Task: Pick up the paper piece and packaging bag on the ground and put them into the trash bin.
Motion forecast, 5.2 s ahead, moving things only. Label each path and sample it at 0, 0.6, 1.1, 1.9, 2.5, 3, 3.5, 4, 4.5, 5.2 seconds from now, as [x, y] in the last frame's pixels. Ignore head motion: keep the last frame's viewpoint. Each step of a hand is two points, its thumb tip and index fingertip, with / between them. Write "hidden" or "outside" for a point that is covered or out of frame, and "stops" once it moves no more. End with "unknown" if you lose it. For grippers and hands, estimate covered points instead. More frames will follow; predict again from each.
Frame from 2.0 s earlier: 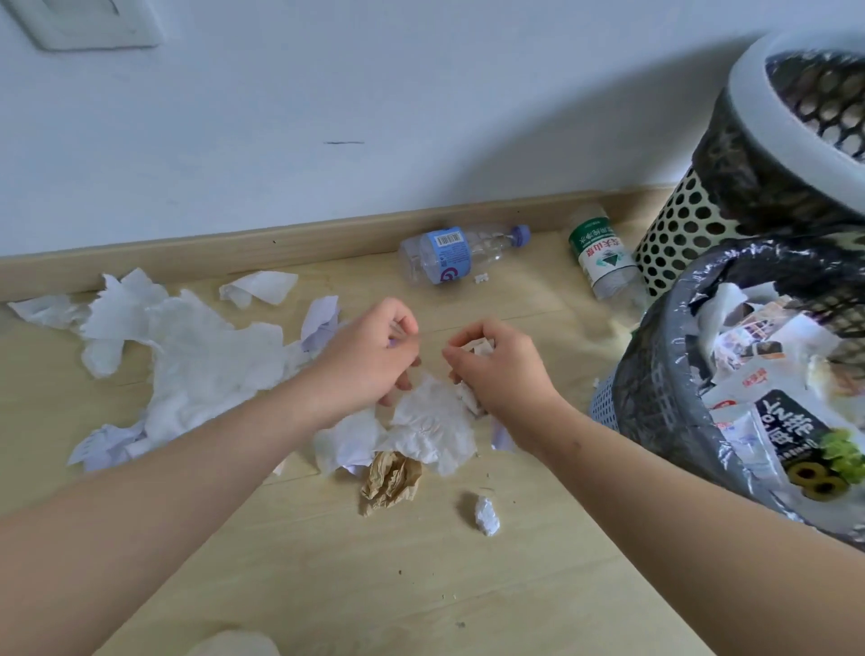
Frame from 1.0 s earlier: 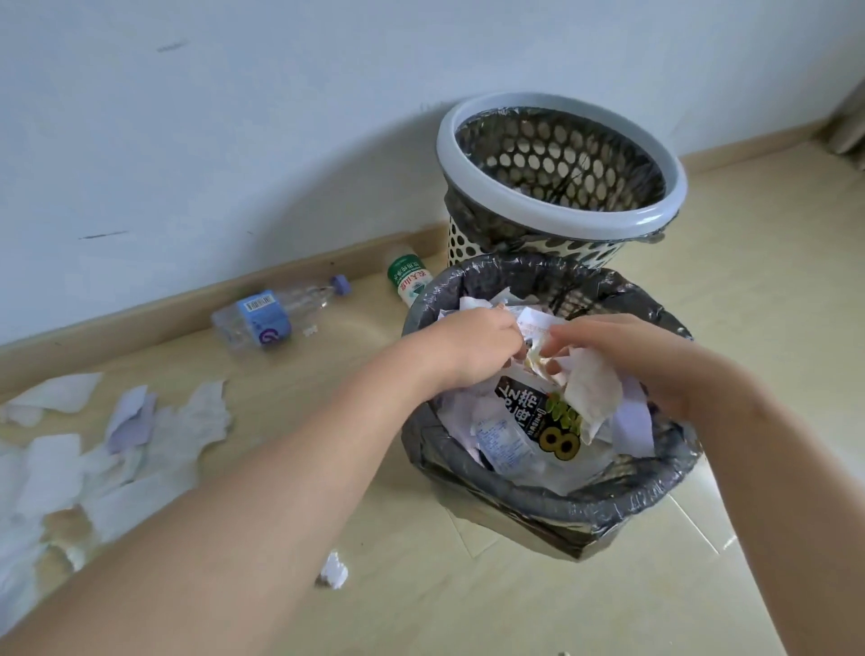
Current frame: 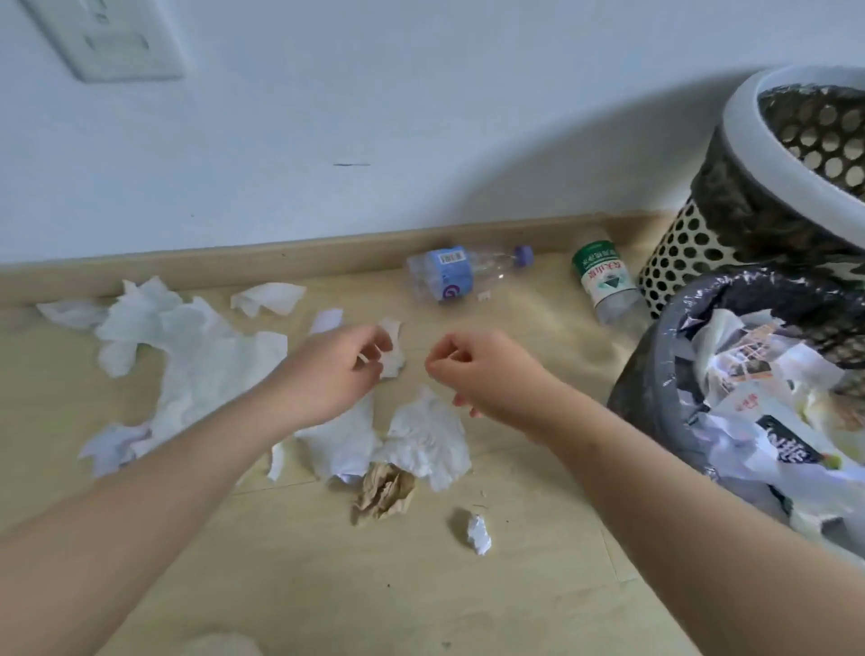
small white paper ball: [478, 533] [478, 533] [478, 533] [470, 520] [399, 400] [364, 438] hidden hidden hidden hidden
small lavender paper scrap: [349, 476] [349, 476] [349, 476] [340, 488] [335, 397] [344, 434] [315, 459] [320, 462] [344, 418] hidden
lavender paper piece: hidden [176, 465] [176, 465] [176, 465] [176, 465] [176, 465] [197, 452] [223, 435] [279, 400] [305, 428]
white tissue sheet: [427, 438] [411, 443] [428, 399] [447, 383] stops
white tissue piece: [338, 441] [347, 439] [322, 380] [317, 457] stops
left hand: [378, 358]/[394, 348] [350, 457]/[355, 437] [309, 359]/[324, 358] [307, 511]/[310, 496] [328, 398]/[332, 405] [344, 423]/[332, 416] [210, 455]/[213, 438] [236, 437]/[240, 415] [278, 384]/[286, 375] [278, 391]/[259, 360]
right hand: [430, 362]/[422, 368] [430, 440]/[415, 417] [451, 378]/[448, 386] [460, 515]/[439, 491] [394, 392]/[382, 382] [329, 411]/[337, 407] [300, 422]/[309, 435] [312, 432]/[320, 443] [334, 395]/[329, 397] [271, 388]/[278, 396]

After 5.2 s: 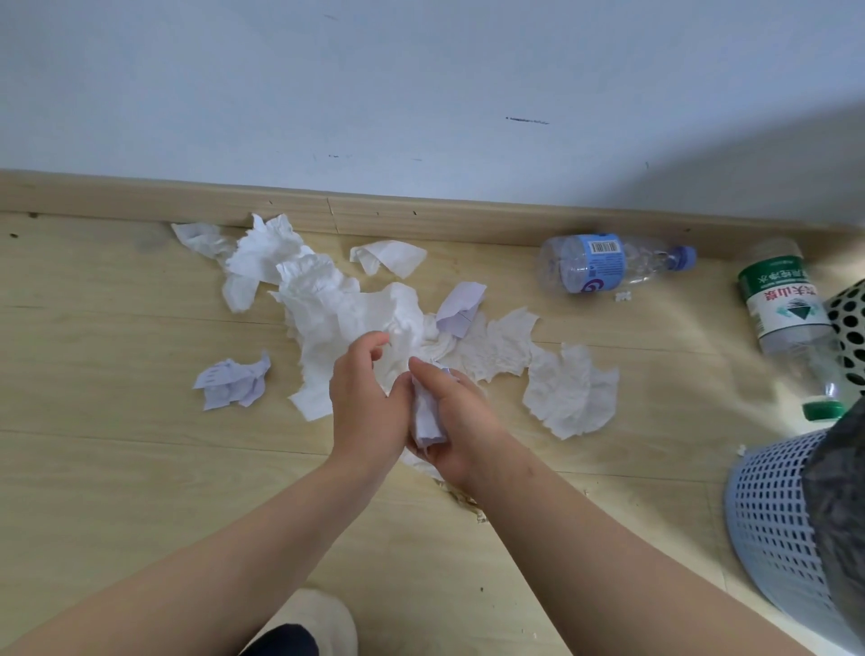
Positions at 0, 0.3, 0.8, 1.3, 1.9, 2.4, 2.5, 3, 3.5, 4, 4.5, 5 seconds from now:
lavender paper piece: [427, 413] [430, 405] [432, 418] [463, 413] outside outside outside outside stops
crumpled lavender paper: [232, 381] [232, 381] [259, 374] [361, 389] outside outside outside outside hidden hidden hidden hidden
folded lavender paper piece: [461, 308] [461, 308] [461, 308] [461, 308] [461, 308] [461, 308] [461, 308] [461, 308] [461, 308] [461, 308] [455, 353] [497, 337]
large white tissue bunch: [345, 318] [345, 318] [345, 318] [345, 318] [345, 318] [345, 318] [345, 318] [345, 318] [345, 318] [345, 318] [330, 338] [327, 334]
left hand: [404, 367]/[390, 330] [360, 356]/[365, 330] [257, 384]/[244, 359] [374, 376]/[353, 368] outside outside outside outside [478, 284]/[481, 273] [425, 340]/[428, 306] [397, 341]/[415, 333] [384, 336]/[390, 308]
right hand: [403, 365]/[408, 374] [411, 370]/[418, 375] [411, 383]/[423, 391] [445, 376]/[453, 385] outside outside outside outside [573, 334]/[559, 339] [466, 315]/[448, 267] [470, 345]/[463, 339] [521, 344]/[520, 345]

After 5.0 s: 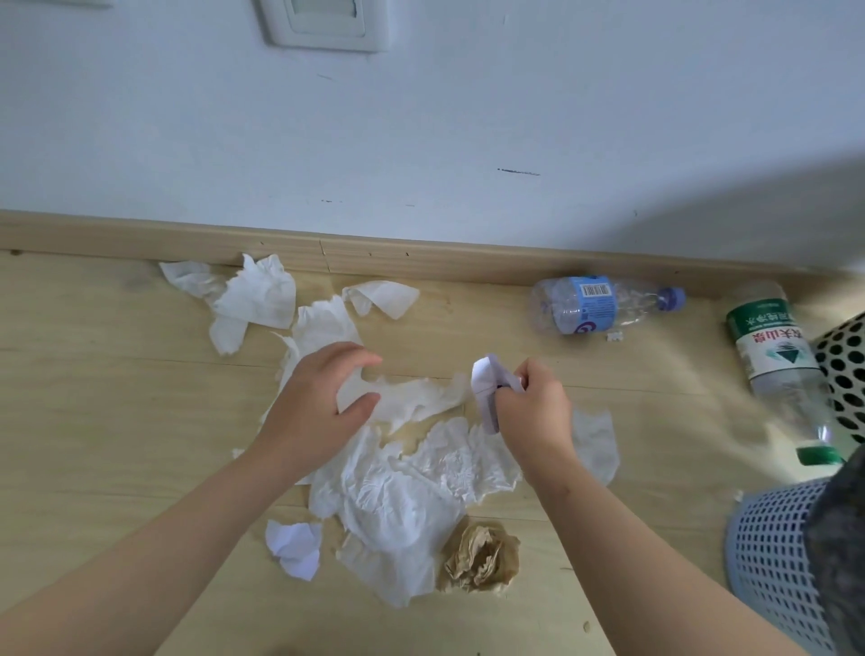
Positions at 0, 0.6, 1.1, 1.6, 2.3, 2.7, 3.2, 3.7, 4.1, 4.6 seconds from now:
folded lavender paper piece: [492, 385] [452, 430] [460, 422] [455, 441] [647, 377] outside outside outside outside hidden
lavender paper fragment: [295, 548] [293, 549] [316, 528] [416, 460] [586, 344] outside outside hidden hidden hidden
white tissue piece: [396, 555] [396, 555] [396, 555] [396, 555] [396, 555] [396, 555] [396, 555] [396, 555] [396, 555] [417, 552]
large white tissue bunch: [331, 372] [331, 372] [331, 372] [350, 382] [431, 417] stops
left hand: [376, 386]/[382, 355] [316, 566]/[323, 534] [349, 472]/[337, 450] [349, 424]/[361, 408] [618, 267]/[641, 275] outside outside [857, 319]/outside [526, 393]/[543, 391] [397, 599]/[441, 512]
right hand: [516, 392]/[515, 395] [445, 426]/[431, 422] [457, 441]/[447, 436] [450, 454]/[427, 412] [671, 370]/[654, 343] outside outside outside [562, 486]/[544, 446] outside/[467, 598]

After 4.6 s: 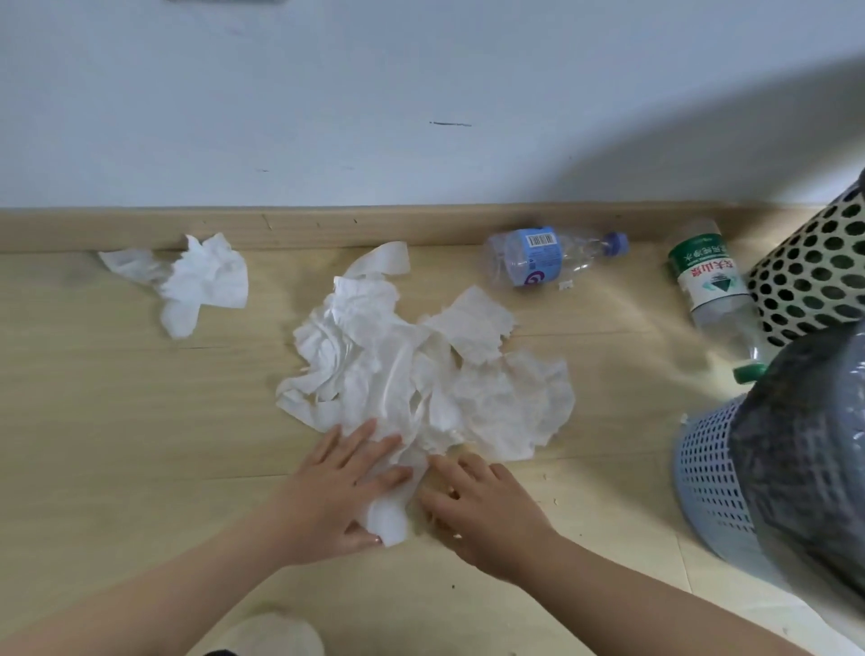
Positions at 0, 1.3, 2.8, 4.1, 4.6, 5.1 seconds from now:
crumpled brown paper: [439, 511] [556, 337] outside hidden hidden hidden
white tissue sheet: [514, 403] [512, 393] outside outside stops
white tissue piece: [389, 503] [445, 333] outside hidden hidden hidden
narrow white tissue strip: hidden hidden hidden [430, 438] [439, 452] [432, 403]
left hand: [372, 546]/[410, 465] [432, 312]/[438, 324] outside [397, 413]/[418, 342] [372, 396]/[406, 398] [360, 211]/[377, 206]
right hand: [465, 589]/[439, 538] [523, 346]/[540, 352] outside [467, 441]/[451, 384] [476, 435]/[465, 435] [498, 322]/[495, 333]

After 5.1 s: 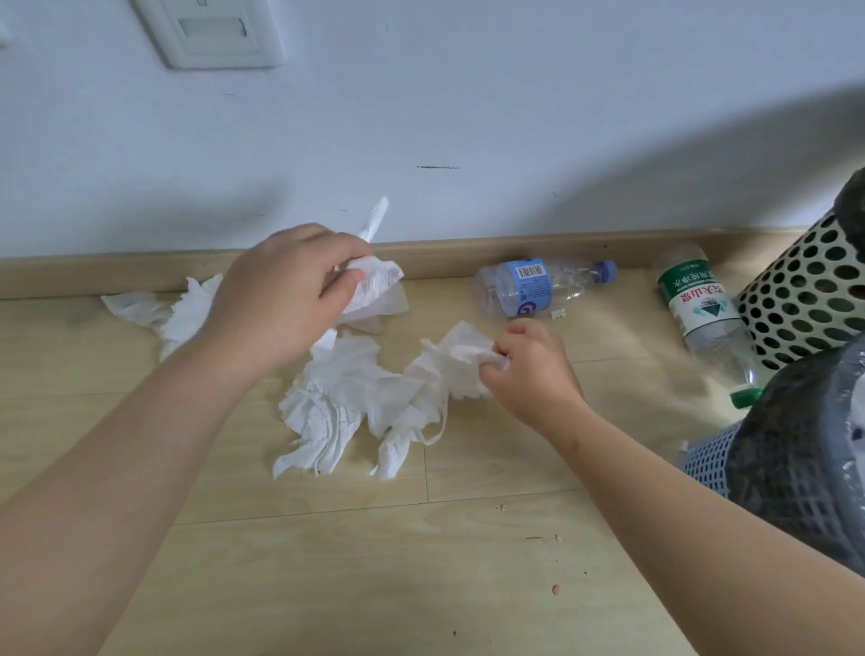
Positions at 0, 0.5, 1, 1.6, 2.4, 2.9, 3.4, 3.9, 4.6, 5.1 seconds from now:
torn white tissue: [464, 360] [508, 409] [529, 351] outside outside outside outside outside hidden hidden
large white tissue bunch: [338, 399] [338, 412] [315, 450] stops
left hand: [349, 255]/[366, 249] [350, 428]/[367, 427] [423, 308]/[417, 312] outside outside outside/[845, 454] [854, 458]/[857, 443] outside [356, 395]/[377, 388] [253, 343]/[211, 310]
right hand: [490, 355]/[488, 365] [494, 443]/[488, 443] [533, 351]/[520, 338] outside outside outside outside outside [468, 405]/[455, 386] [390, 442]/[378, 405]

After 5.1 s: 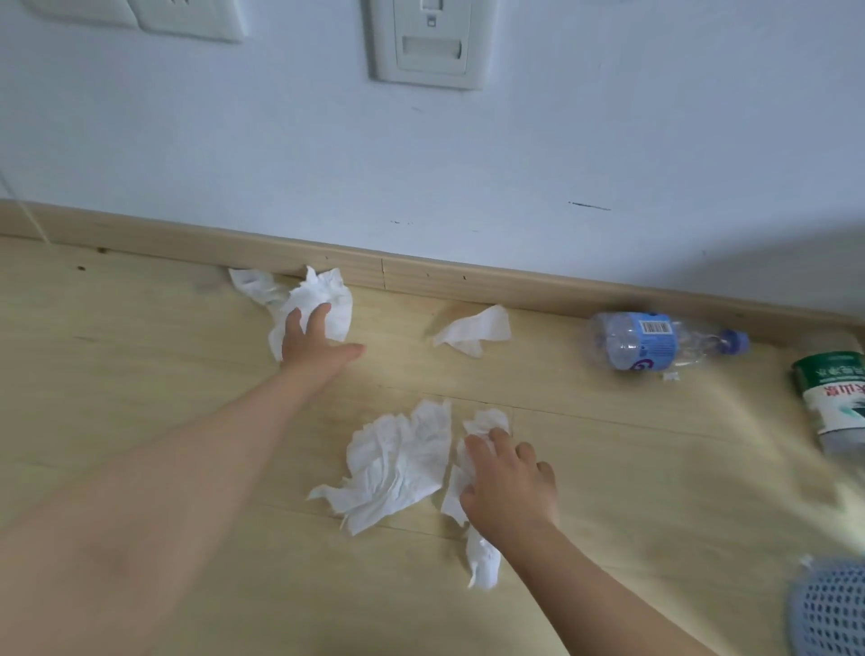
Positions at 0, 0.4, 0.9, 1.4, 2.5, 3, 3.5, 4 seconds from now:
large white tissue bunch: [389, 465] [389, 465] [389, 465] [389, 465] [399, 496] [436, 510] [513, 456] outside
crumpled white tissue: [315, 306] [409, 383] [411, 396] [421, 401] [414, 396] [453, 489] [539, 432] outside
small white tissue scrap: [257, 285] [257, 285] [253, 284] [356, 379] [356, 379] [356, 379] [356, 379] hidden
narrow white tissue strip: [476, 498] [476, 498] [476, 498] [476, 498] [476, 498] [527, 528] [567, 471] outside
left hand: [359, 343]/[325, 303] [393, 392]/[401, 378] [318, 309]/[290, 276] [386, 402]/[385, 367] [385, 380]/[404, 385] [401, 566]/[414, 539] [518, 443]/[515, 449] outside
right hand: [479, 475]/[469, 432] [478, 466]/[469, 425] [482, 483]/[475, 437] [474, 470]/[469, 426] [558, 388]/[546, 418] [524, 515]/[525, 473] [571, 466]/[586, 473] outside

